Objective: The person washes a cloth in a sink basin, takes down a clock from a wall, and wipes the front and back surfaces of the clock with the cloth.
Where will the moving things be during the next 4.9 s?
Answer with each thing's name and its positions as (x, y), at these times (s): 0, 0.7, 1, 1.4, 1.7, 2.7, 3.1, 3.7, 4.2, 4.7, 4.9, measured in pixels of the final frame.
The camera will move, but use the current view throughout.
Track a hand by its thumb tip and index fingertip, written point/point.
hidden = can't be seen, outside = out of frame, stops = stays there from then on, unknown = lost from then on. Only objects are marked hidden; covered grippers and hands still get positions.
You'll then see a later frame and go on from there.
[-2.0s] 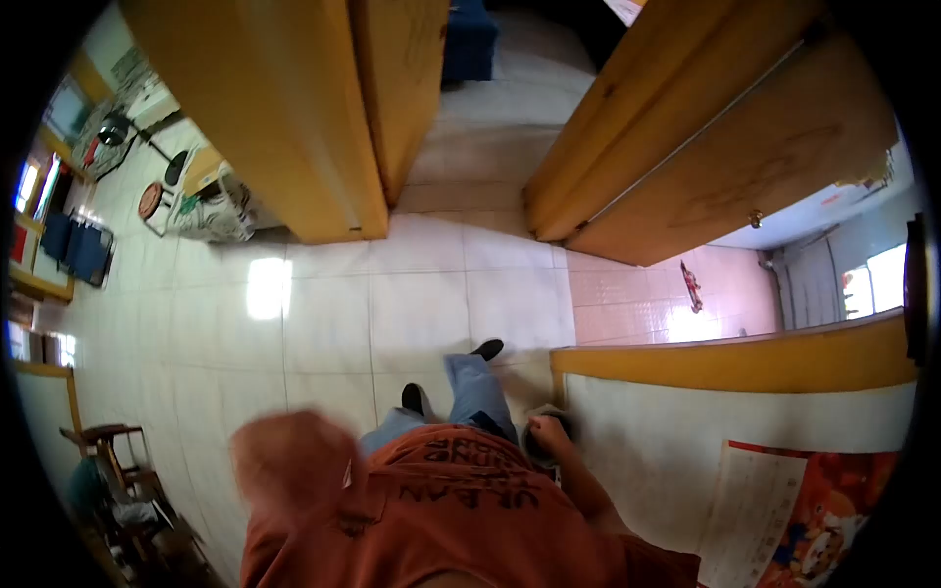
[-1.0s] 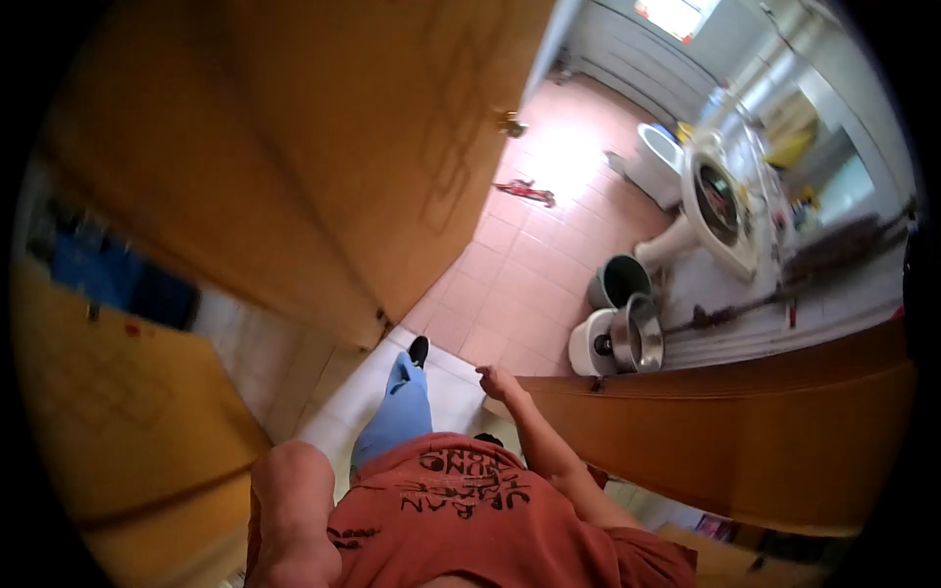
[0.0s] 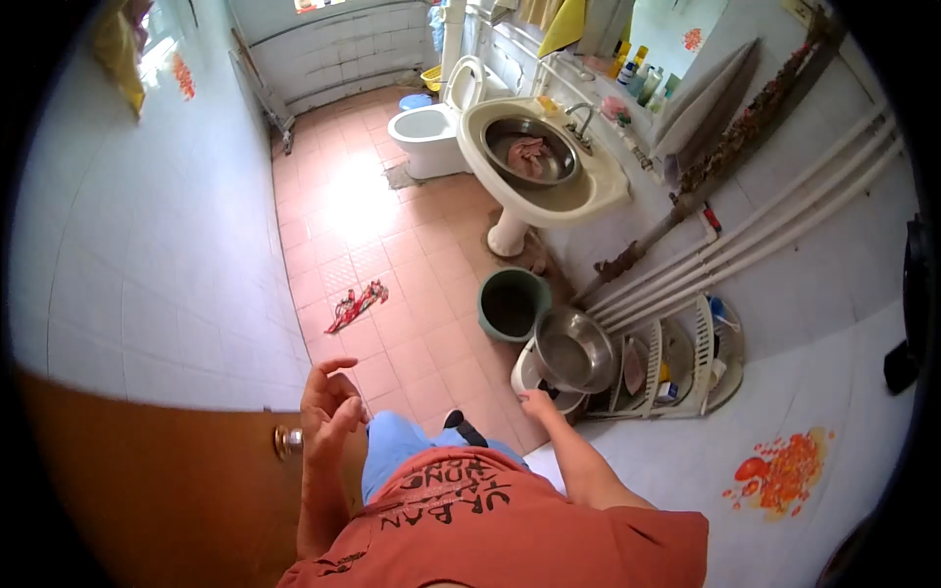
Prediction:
pink cloth: (526, 154) (526, 154) (526, 154) (526, 147) (535, 127) (539, 117) (536, 136) (528, 120) (535, 143) (525, 125) (531, 128)
left hand: (357, 399)/(353, 360) (407, 169)/(412, 161) (462, 132)/(470, 129) (502, 128)/(511, 128) (519, 153)/(521, 151) (538, 136)/(543, 146) (530, 129)/(532, 138) (536, 140)/(536, 150) (523, 141)/(521, 148) (529, 139)/(533, 153) (530, 145)/(532, 151)
right hand: (522, 400)/(518, 390) (496, 207)/(502, 205) (530, 163)/(536, 162) (524, 164)/(532, 167) (543, 121)/(541, 124) (526, 110)/(532, 114) (549, 160)/(557, 165) (522, 117)/(532, 121) (539, 158)/(549, 159) (520, 123)/(528, 125) (524, 126)/(529, 131)

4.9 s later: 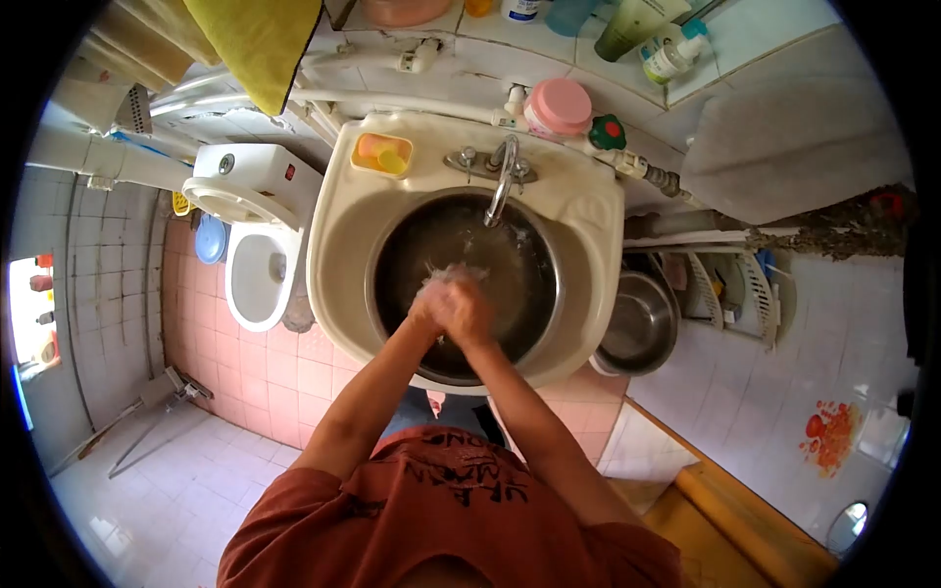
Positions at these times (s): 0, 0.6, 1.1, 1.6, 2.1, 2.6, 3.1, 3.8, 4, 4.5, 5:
pink cloth: (448, 287) (455, 284) (462, 298) (459, 280) (463, 300) (474, 327) (475, 343) (465, 321) (461, 345) (465, 324) (464, 304)
left hand: (449, 270)/(461, 273) (437, 252)/(439, 258) (456, 269)/(467, 279) (453, 292)/(455, 285) (454, 293)/(465, 282) (441, 317)/(444, 302) (440, 312)/(445, 292) (420, 311)/(422, 291) (420, 326)/(423, 305) (402, 327)/(409, 298) (395, 294)/(401, 277)
right hand: (431, 292)/(445, 286) (468, 285)/(474, 270) (473, 275)/(478, 275) (478, 285)/(486, 272) (475, 301)/(474, 305) (511, 298)/(500, 299) (525, 300)/(518, 298) (507, 320)/(508, 315) (499, 331)/(500, 325) (532, 315)/(539, 308) (526, 293)/(535, 292)

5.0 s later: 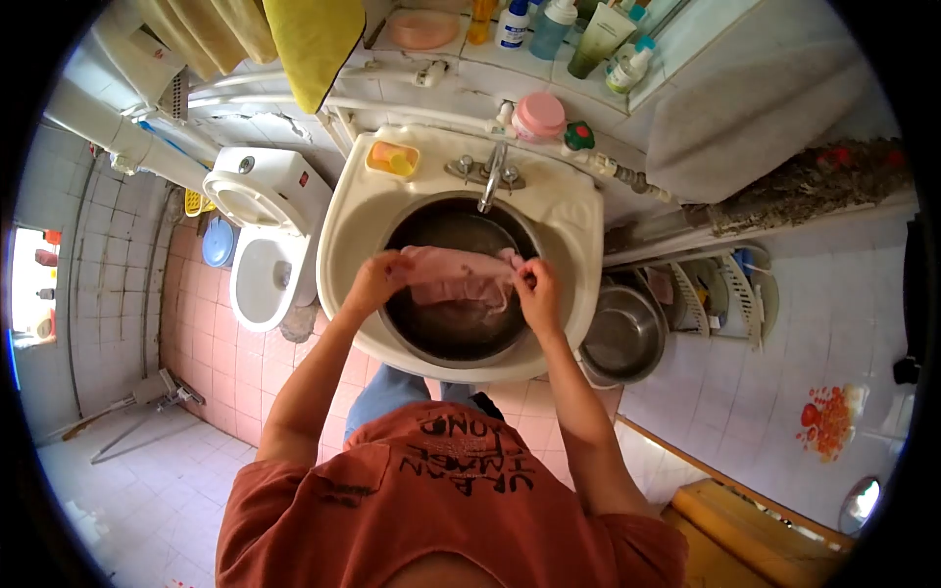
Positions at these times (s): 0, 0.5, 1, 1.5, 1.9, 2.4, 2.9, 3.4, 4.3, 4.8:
pink cloth: (460, 275) (452, 274) (453, 271) (445, 276) (456, 276) (450, 278) (441, 270) (451, 283) (446, 267) (441, 289)
left hand: (400, 272)/(406, 258) (446, 263)/(423, 243) (450, 255)/(464, 262) (441, 258)/(424, 251) (446, 246)/(464, 260) (433, 253)/(436, 257) (435, 233)/(459, 247) (442, 258)/(451, 261) (442, 257)/(460, 262) (431, 260)/(427, 258)
right hand: (515, 273)/(523, 272) (475, 280)/(476, 261) (414, 260)/(423, 261) (467, 296)/(469, 280) (430, 288)/(442, 278) (484, 259)/(494, 252) (445, 278)/(451, 270) (468, 259)/(478, 262) (431, 271)/(442, 268) (460, 280)/(468, 270)

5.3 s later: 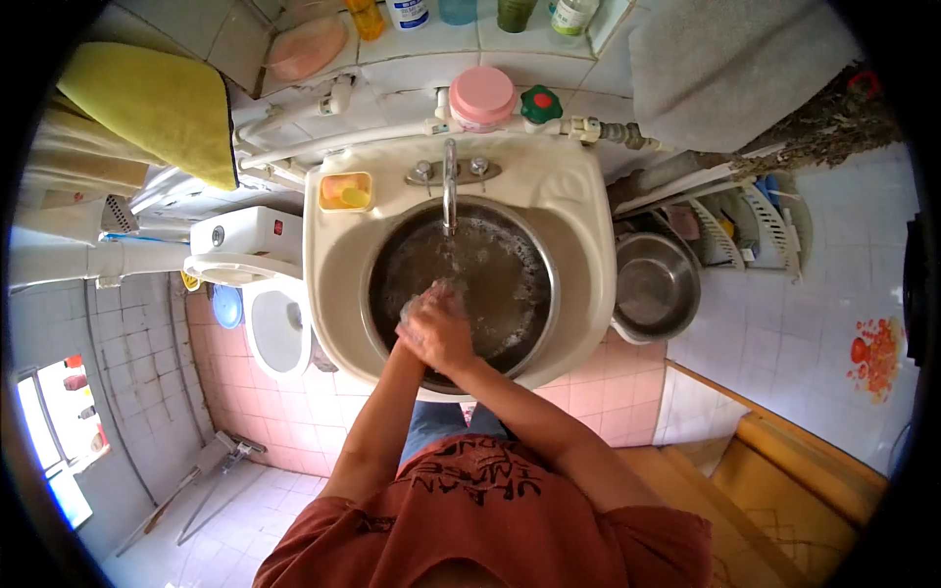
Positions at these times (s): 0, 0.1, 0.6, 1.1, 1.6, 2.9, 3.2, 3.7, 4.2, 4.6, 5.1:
pink cloth: (431, 304) (435, 300) (448, 305) (437, 299) (454, 310) (449, 317) (441, 300) (442, 251) (446, 244) (439, 250) (448, 253)
left hand: (435, 287)/(449, 285) (435, 289)/(448, 289) (422, 283)/(426, 285) (439, 284)/(457, 284) (425, 284)/(426, 284) (433, 305)/(437, 292) (430, 298)/(428, 266) (438, 257)/(428, 220) (446, 246)/(432, 209) (427, 239)/(436, 226) (423, 236)/(428, 225)
right hand: (407, 325)/(417, 314) (439, 287)/(449, 291) (466, 285)/(472, 277) (426, 303)/(436, 297) (470, 282)/(481, 266) (462, 283)/(461, 282) (475, 199)/(496, 183) (493, 172)/(492, 170) (490, 178)/(488, 160) (440, 248)/(446, 243) (461, 231)/(459, 235)

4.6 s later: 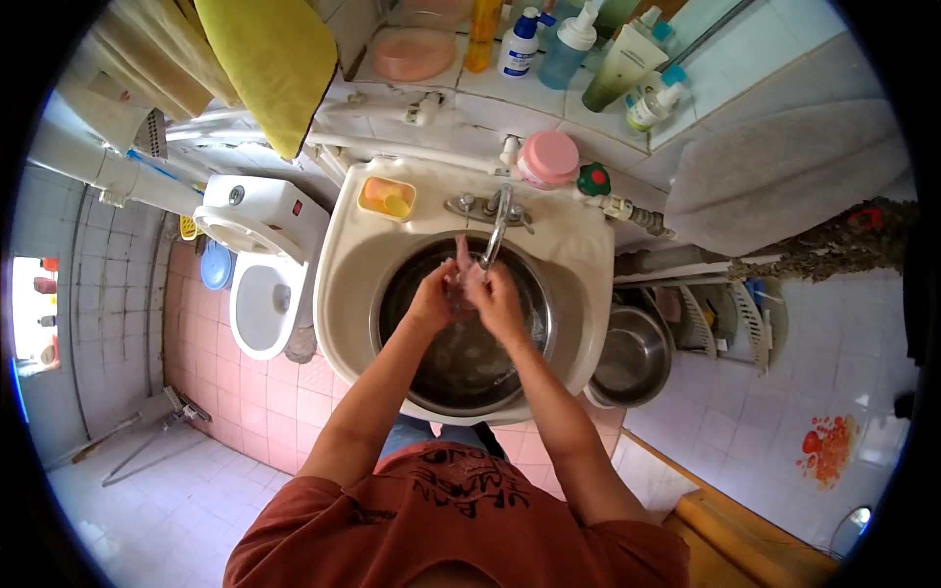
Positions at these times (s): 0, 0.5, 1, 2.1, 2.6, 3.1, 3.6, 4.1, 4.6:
pink cloth: (466, 279) (471, 283) (477, 293) (465, 289) (462, 287) (470, 290) (474, 300) (468, 301) (470, 291)
left hand: (458, 266)/(466, 257) (455, 262)/(461, 253) (463, 274)/(474, 281) (453, 261)/(463, 272) (460, 269)/(477, 274) (449, 271)/(473, 268) (448, 280)/(472, 275) (452, 280)/(469, 265) (433, 276)/(458, 263)
right hand: (471, 277)/(476, 275) (487, 267)/(482, 270) (468, 273)/(474, 279) (456, 303)/(466, 295) (450, 286)/(460, 283) (465, 317)/(474, 299) (503, 279)/(501, 277) (488, 292)/(496, 283) (535, 275)/(527, 270)

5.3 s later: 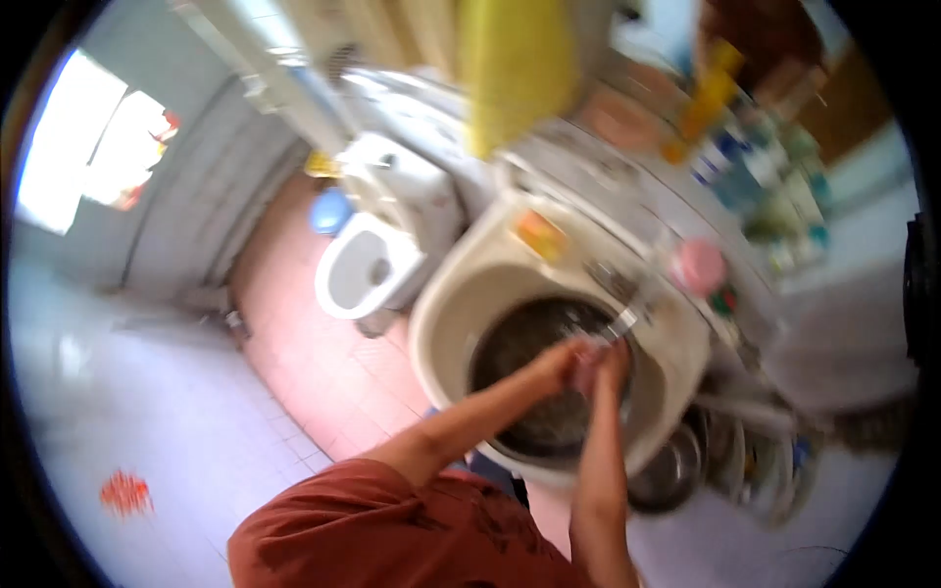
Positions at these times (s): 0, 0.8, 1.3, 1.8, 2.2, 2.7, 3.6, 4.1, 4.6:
pink cloth: (587, 362) (588, 350) (599, 354) (588, 346) (590, 344) (572, 342) (579, 347) (580, 337) (585, 347)
left hand: (584, 338)/(593, 343) (584, 322)/(592, 322) (593, 330)/(599, 332) (593, 327)/(597, 335) (565, 318)/(572, 309) (582, 321)/(595, 329) (556, 343)/(577, 343) (579, 327)/(592, 329) (591, 347)/(600, 337)
right hand: (607, 336)/(602, 330) (608, 332)/(603, 327) (615, 333)/(602, 333) (605, 327)/(606, 333) (611, 342)/(612, 327) (581, 337)/(575, 336) (612, 321)/(608, 314) (585, 346)/(592, 333) (623, 305)/(628, 316)

